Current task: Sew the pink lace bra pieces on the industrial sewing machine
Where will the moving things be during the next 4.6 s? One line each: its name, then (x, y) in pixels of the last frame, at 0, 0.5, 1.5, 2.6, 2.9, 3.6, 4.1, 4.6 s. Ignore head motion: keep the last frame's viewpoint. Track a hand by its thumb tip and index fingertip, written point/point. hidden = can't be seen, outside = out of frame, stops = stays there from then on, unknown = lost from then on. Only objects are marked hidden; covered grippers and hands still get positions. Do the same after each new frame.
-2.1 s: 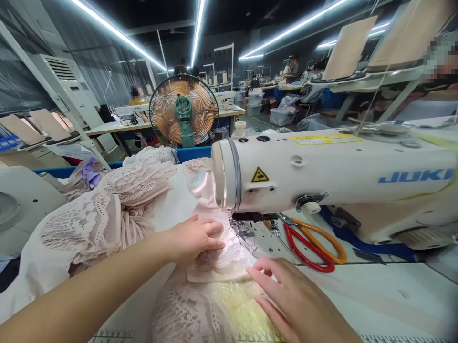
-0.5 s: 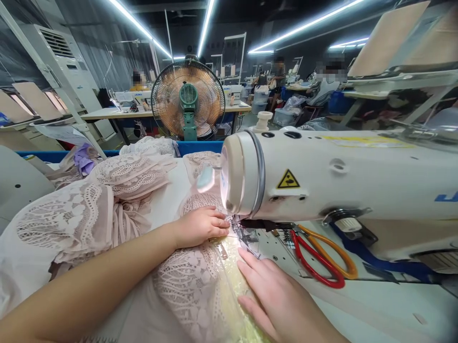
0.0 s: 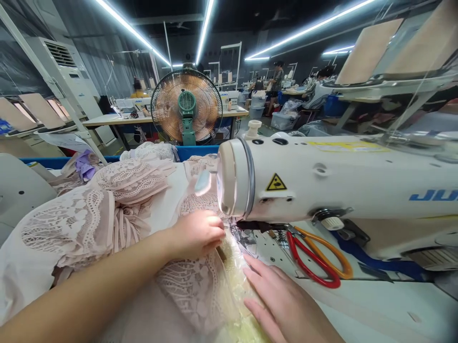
pink lace bra piece: (195, 262) (191, 261) (208, 267) (208, 242) (208, 228) (209, 219) (208, 222) (209, 217)
left hand: (221, 242)/(222, 241) (214, 225)/(207, 227) (222, 256)/(224, 243) (204, 306)/(206, 236) (198, 256)/(202, 213) (222, 289)/(223, 260) (230, 305)/(228, 258) (230, 296)/(230, 250)
right hand: (252, 296)/(242, 272) (222, 337)/(213, 285) (251, 270)/(239, 268) (273, 307)/(241, 276) unknown

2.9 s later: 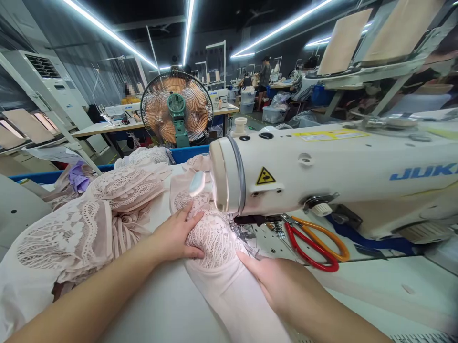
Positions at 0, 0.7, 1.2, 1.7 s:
pink lace bra piece: (208, 229) (207, 219) (207, 222) (207, 218)
left hand: (200, 257)/(201, 214) (226, 287)/(225, 258) (235, 302)/(230, 256) (234, 293)/(231, 248)

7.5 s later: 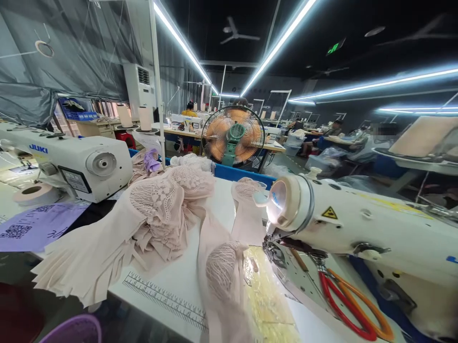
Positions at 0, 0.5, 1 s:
pink lace bra piece: (222, 276) (228, 287) (243, 315)

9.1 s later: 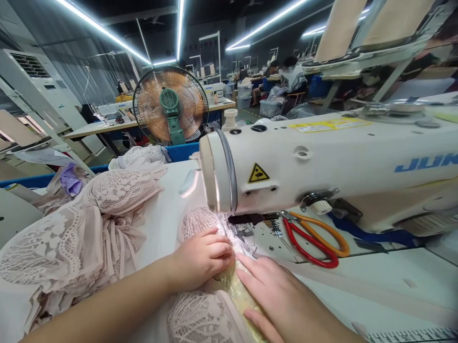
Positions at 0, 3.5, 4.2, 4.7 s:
pink lace bra piece: (202, 286) (209, 263) (208, 248) (208, 233)
left hand: (231, 265)/(238, 263) (229, 249)/(230, 247) (216, 330)/(214, 250) (200, 277)/(206, 227)
right hand: (249, 308)/(234, 277) (245, 301)/(271, 324) (271, 306)/(258, 306) (262, 285)/(237, 265)

